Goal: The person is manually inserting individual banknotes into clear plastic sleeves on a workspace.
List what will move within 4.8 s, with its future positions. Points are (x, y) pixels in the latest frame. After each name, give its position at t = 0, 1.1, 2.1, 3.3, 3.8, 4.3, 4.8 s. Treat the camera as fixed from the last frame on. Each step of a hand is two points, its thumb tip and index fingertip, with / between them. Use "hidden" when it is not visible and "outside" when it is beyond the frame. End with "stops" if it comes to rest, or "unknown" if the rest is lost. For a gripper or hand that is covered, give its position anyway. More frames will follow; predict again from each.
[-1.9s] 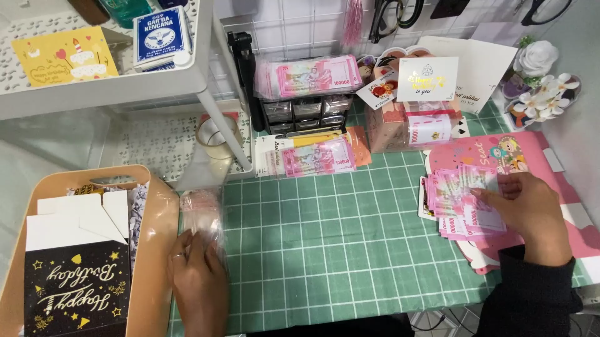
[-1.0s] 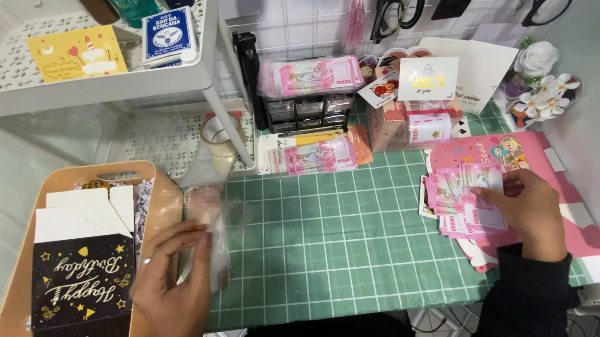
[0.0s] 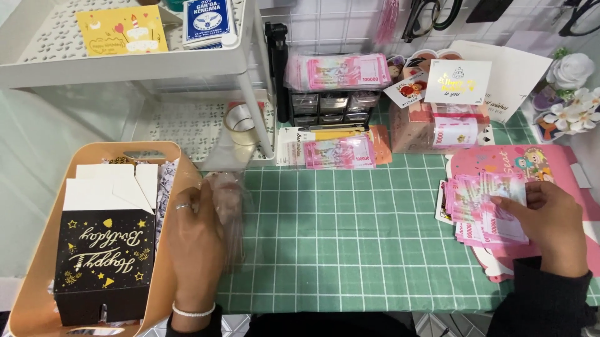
pink 100000 banknote: (504, 199) (535, 198) (371, 165) (368, 174) (381, 158) (380, 160) (383, 148)
clear plastic sleeve: (230, 215) (366, 230) (330, 180) (317, 199) (332, 195) stops
left hand: (209, 207)/(205, 182) (366, 224)/(368, 227) (333, 166)/(332, 163) (331, 185)/(324, 159) (335, 169)/(338, 165) (334, 170)/(336, 167) (334, 172)/(336, 161)
right hand: (493, 198)/(521, 194) (533, 188)/(567, 172) (363, 169)/(366, 150) (368, 165)/(361, 156) (382, 151)/(377, 139) (379, 161)/(386, 145) (390, 149)/(404, 141)

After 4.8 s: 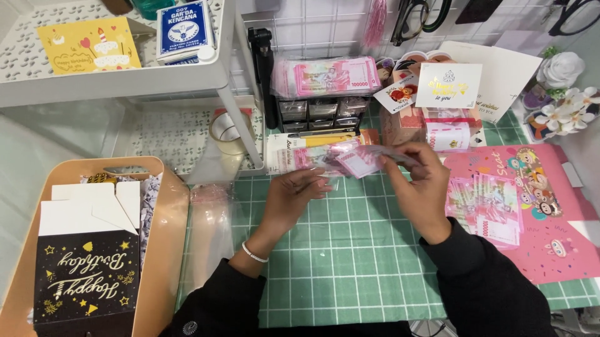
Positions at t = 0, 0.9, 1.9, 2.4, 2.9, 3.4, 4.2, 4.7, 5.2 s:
pink 100000 banknote: (373, 157) (356, 170) (357, 174) (349, 180) (341, 187) (334, 198) (333, 203) (331, 209) (334, 208)
left hand: (324, 182)/(326, 170) (337, 197)/(332, 185) (339, 199)/(338, 189) (337, 198)/(339, 189) (337, 196)/(337, 187) (336, 196)/(336, 184) (339, 200)/(339, 188) (336, 201)/(339, 187) (336, 203)/(335, 183)
right hand: (381, 158)/(395, 150) (368, 170)/(379, 159) (363, 172)/(375, 147) (362, 172)/(364, 156) (365, 167)/(362, 159) (355, 178)/(352, 171) (356, 181)/(349, 174) (351, 188)/(347, 178) (353, 187)/(349, 170)

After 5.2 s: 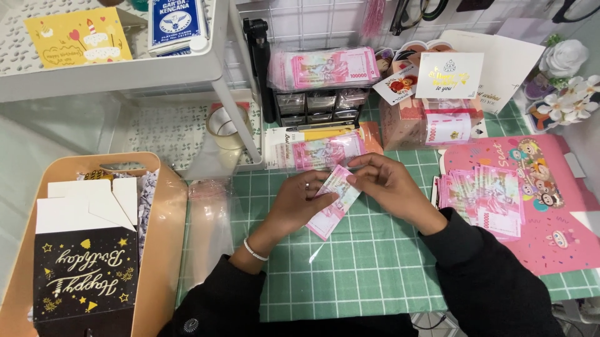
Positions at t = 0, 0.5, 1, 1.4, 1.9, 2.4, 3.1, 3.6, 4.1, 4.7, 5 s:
pink 100000 banknote: (333, 203) (333, 204) (328, 207) (323, 208) (323, 208) (321, 210) (343, 154) (334, 152) (328, 154) (326, 148) (328, 141)
clear plastic sleeve: (329, 207) (331, 207) (328, 209) (323, 209) (323, 209) (321, 210) (339, 154) (331, 152) (326, 154) (324, 148) (326, 141)
left hand: (334, 197)/(334, 178) (336, 198)/(336, 178) (331, 189)/(328, 174) (333, 185)/(329, 170) (336, 188)/(331, 167) (334, 190)/(332, 170) (305, 159)/(303, 153) (302, 169)/(296, 149) (305, 172)/(300, 153) (303, 171)/(294, 145) (303, 169)/(293, 136)
right hand: (352, 182)/(348, 165) (350, 187)/(349, 163) (352, 174)/(356, 153) (341, 186)/(337, 176) (345, 185)/(342, 175) (344, 188)/(340, 179) (367, 159)/(392, 141) (350, 170)/(348, 154) (348, 173)/(347, 156) (352, 167)/(350, 142) (356, 165)/(357, 138)

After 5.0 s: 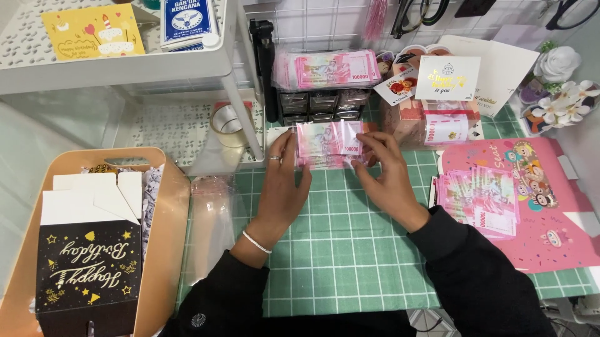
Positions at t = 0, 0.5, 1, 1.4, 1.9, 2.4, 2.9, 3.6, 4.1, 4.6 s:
pink 100000 banknote: (329, 139) (329, 153) (330, 155) (334, 151) stops
clear plastic sleeve: (327, 139) (328, 153) stops
pink 100000 banknote: hidden hidden hidden hidden (492, 199) (494, 195) (505, 190) (517, 183) (513, 175) (362, 150)
clear plastic sleeve: hidden hidden hidden (212, 211) (212, 211) (210, 212) (213, 217) (214, 241) (276, 225) (318, 182)
left hand: (305, 166)/(295, 134) (305, 171)/(299, 156) (311, 173)/(308, 157) (224, 211)/(218, 221) (222, 225)/(215, 216) (215, 232)/(213, 215) (211, 224)/(209, 210) (201, 226)/(202, 224) (279, 203)/(287, 195) (322, 160)/(317, 152)
right hand: (356, 163)/(358, 137) (351, 169)/(352, 153) (351, 169)/(352, 153) (417, 167)/(407, 150) (488, 199)/(511, 191) (500, 192)/(511, 184) (529, 183)/(531, 182) (546, 180)/(565, 168) (518, 180)/(577, 155) (360, 145)/(361, 135)

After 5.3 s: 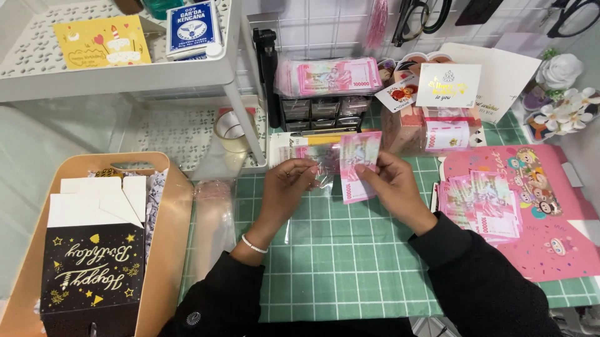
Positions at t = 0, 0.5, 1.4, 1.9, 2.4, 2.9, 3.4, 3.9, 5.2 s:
pink 100000 banknote: (358, 168) (344, 181) (335, 195) (334, 202) (337, 193) (337, 208) (371, 154) (372, 156) (364, 161)
clear plastic sleeve: (309, 201) (310, 207) (318, 203) (318, 199) (326, 208) (317, 203) (316, 201) (320, 204) (319, 209)
left hand: (317, 169)/(318, 163) (318, 179)/(326, 172) (308, 160)/(323, 167) (300, 151)/(323, 164) (320, 168)/(330, 166) (323, 174)/(320, 164) (323, 180)/(325, 177) (322, 178)/(324, 174) (338, 198)/(337, 185)
right hand: (353, 166)/(356, 164) (345, 186)/(332, 177) (335, 196)/(329, 191) (333, 199)/(332, 199) (343, 191)/(341, 189) (337, 211)/(337, 209) (371, 158)/(370, 158) (370, 158)/(377, 156) (363, 162)/(371, 154)

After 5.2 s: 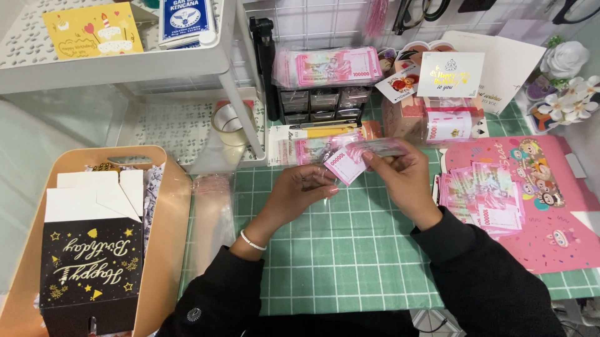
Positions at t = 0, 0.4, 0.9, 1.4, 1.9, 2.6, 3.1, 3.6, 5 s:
pink 100000 banknote: (364, 154) (359, 159) (359, 159) (356, 162) (356, 164) (342, 172) (327, 187) (323, 199) (322, 203)
left hand: (337, 192)/(336, 179) (336, 189)/(336, 181) (332, 184)/(330, 176) (333, 183)/(331, 175) (332, 181)/(332, 174) (331, 180)/(328, 172) (328, 178)/(326, 173) (330, 187)/(323, 171) (330, 188)/(330, 179)
right hand: (363, 155)/(371, 147) (359, 161)/(364, 149) (354, 163)/(361, 154) (351, 166)/(355, 157) (356, 170)/(361, 164) (350, 173)/(357, 146) (351, 168)/(345, 158) (350, 178)/(344, 169) (342, 183)/(338, 171)

